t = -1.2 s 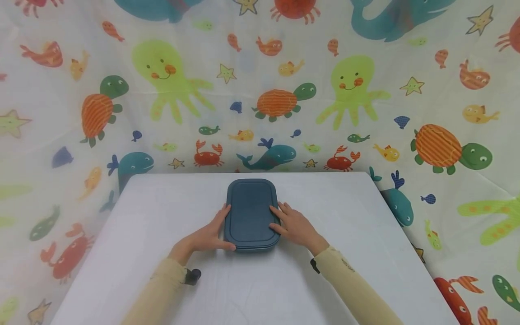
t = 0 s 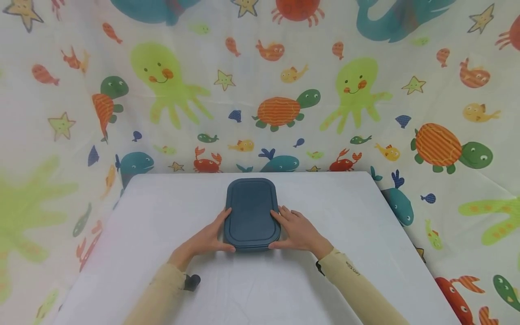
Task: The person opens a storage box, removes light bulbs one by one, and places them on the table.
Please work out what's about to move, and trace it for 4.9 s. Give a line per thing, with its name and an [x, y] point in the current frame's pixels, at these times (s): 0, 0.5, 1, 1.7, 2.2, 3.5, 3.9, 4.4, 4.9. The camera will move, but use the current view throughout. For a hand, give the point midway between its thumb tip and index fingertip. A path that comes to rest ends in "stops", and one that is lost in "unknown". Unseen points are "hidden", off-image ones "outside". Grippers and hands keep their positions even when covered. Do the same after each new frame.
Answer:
dark blue box lid: [252, 212] [248, 208] [218, 209] [191, 221] [187, 228] [188, 231] [185, 236] stops
right hand: [267, 230] [262, 225] [232, 226] [205, 237] [202, 244] [201, 249] [198, 233] [214, 216] [232, 210]

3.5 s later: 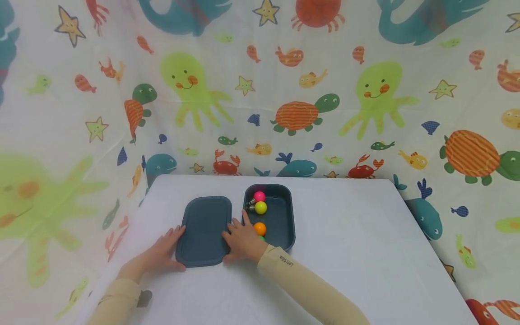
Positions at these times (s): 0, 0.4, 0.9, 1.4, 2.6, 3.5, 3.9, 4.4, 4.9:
left hand: [179, 247] [195, 235] [218, 226] [238, 227] [245, 233] [241, 236] stops
right hand: [217, 248] [215, 233] [230, 217] [248, 212] [265, 220] [255, 236] [253, 238] [252, 238] [259, 223]

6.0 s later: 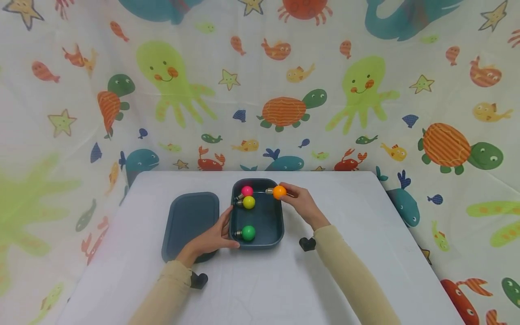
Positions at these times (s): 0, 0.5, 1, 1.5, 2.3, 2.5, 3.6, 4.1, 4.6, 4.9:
orange light bulb: [278, 192] [308, 191] [313, 201] stops
right hand: [275, 190] [306, 189] [312, 198] [312, 197] [299, 186] [289, 184] [255, 185] [248, 188] [246, 196] [247, 201]

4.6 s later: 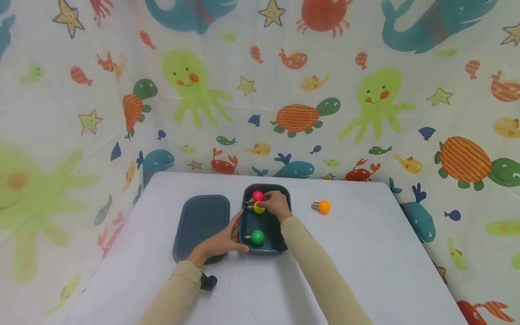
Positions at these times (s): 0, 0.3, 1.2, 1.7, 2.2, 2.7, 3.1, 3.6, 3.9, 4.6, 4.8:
yellow light bulb: [258, 208] [257, 208] [259, 207] [267, 206] [274, 200] [280, 199] [288, 202] [296, 196] [305, 198] [320, 210] [324, 213]
right hand: [256, 200] [257, 205] [257, 205] [264, 203] [271, 198] [279, 197] [287, 200] [295, 195] [305, 197] [321, 209] [323, 212]

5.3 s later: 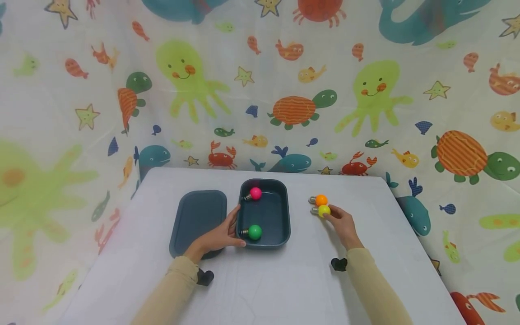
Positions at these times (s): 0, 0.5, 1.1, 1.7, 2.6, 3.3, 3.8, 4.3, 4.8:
right hand: [323, 210] [326, 204] [315, 188] [290, 176] [264, 178] [257, 181] [254, 184] stops

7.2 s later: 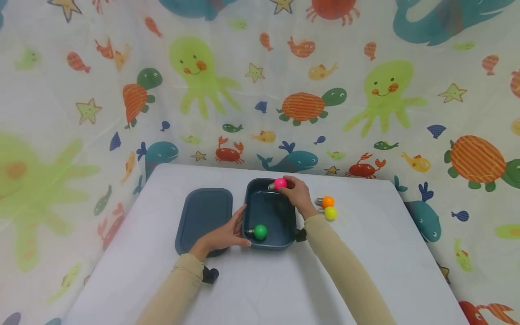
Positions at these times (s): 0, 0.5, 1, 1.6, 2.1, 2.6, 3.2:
pink light bulb: [279, 184] [295, 184] [313, 188] [328, 198] [331, 213] [330, 222] [331, 223]
right hand: [277, 182] [294, 182] [312, 187] [328, 198] [331, 214] [330, 223] [331, 224]

